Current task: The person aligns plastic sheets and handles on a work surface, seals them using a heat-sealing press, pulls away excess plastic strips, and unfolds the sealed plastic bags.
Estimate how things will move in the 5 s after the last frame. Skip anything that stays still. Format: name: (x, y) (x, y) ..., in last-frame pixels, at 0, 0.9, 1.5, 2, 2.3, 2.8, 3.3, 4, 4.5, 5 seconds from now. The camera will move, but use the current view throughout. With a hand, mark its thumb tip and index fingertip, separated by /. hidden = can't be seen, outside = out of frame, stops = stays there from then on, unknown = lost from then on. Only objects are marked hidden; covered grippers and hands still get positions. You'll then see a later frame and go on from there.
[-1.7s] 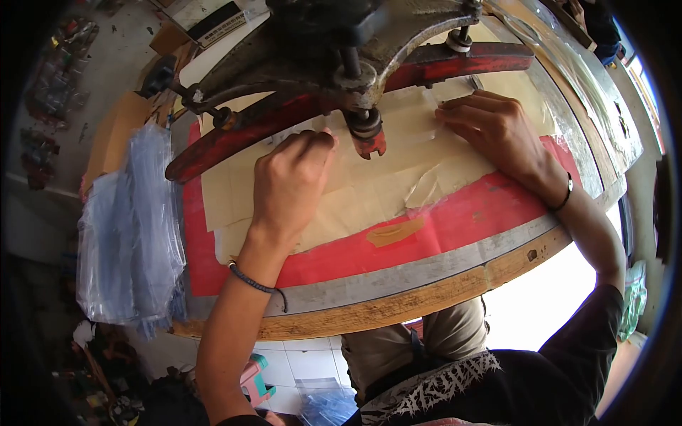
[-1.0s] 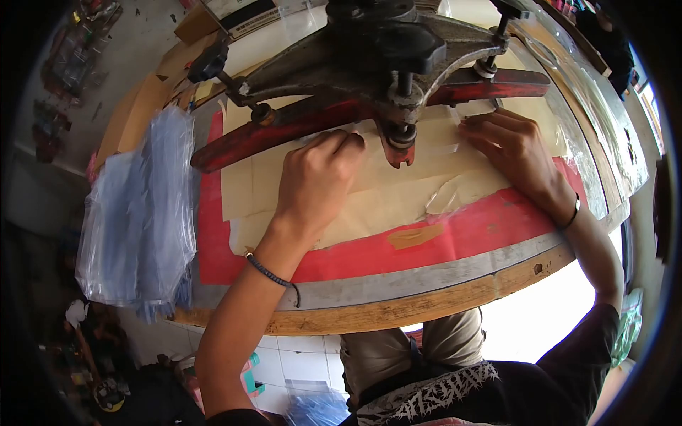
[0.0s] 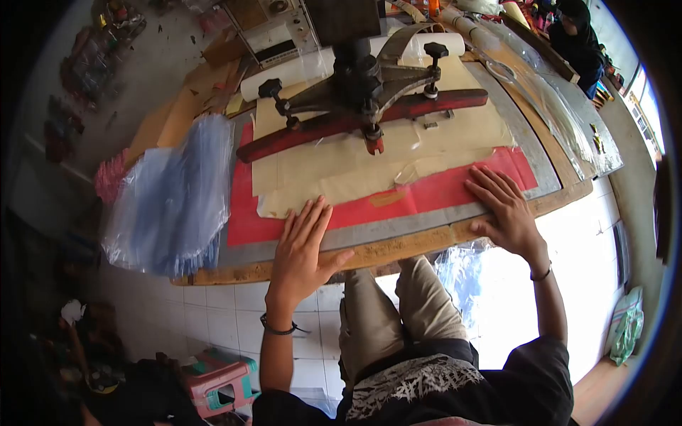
left hand: (350, 252)/(329, 202) (326, 265)/(327, 226) unknown
right hand: (472, 221)/(471, 181) (494, 224)/(482, 195) (498, 226)/(484, 196) (495, 223)/(484, 197) (495, 223)/(485, 198) (498, 225)/(485, 197) (495, 222)/(482, 196) (488, 221)/(481, 194) (442, 136)/(431, 123) (428, 124)/(416, 111)

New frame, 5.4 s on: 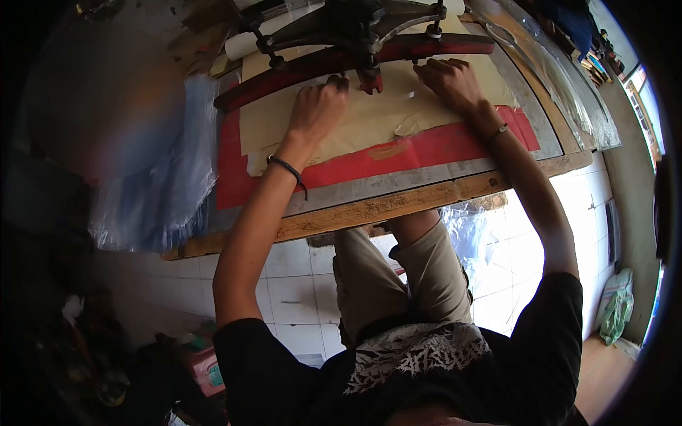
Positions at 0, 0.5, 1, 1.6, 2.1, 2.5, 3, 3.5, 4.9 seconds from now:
clear plastic bag with handles: (378, 85) (379, 84) (374, 86) (371, 83) (377, 84) (383, 93) (381, 104) (367, 136) (361, 114)
left hand: (337, 91)/(339, 82) (339, 90)/(338, 86) (321, 95)/(305, 96) (304, 87)/(295, 92) (308, 103)/(304, 114) (316, 96)/(320, 103) (332, 140)/(329, 137) (371, 243)/(342, 199) (302, 161)/(297, 130)
right hand: (424, 76)/(416, 67) (422, 79)/(415, 70) (435, 86)/(438, 76) (447, 64)/(452, 52) (446, 69)/(445, 63) (447, 64)/(446, 58) (455, 64)/(448, 60) (455, 56)/(451, 69) (445, 73)/(429, 76)

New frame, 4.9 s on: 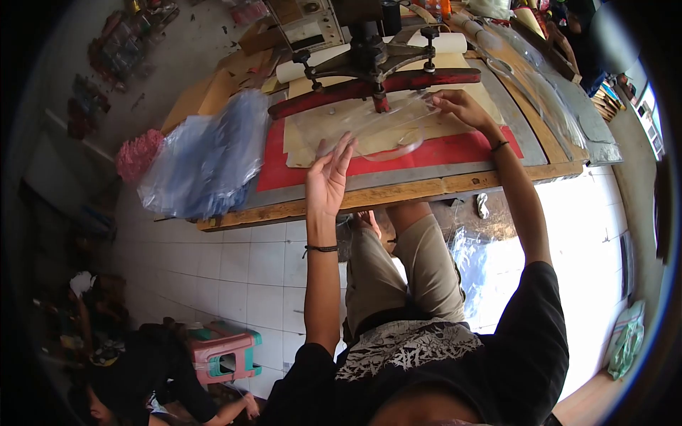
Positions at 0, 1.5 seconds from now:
clear plastic bag with handles: (375, 130) (369, 218)
left hand: (328, 154)/(327, 135) (351, 301)/(354, 292)
right hand: (435, 98)/(426, 102) (398, 118)/(394, 109)

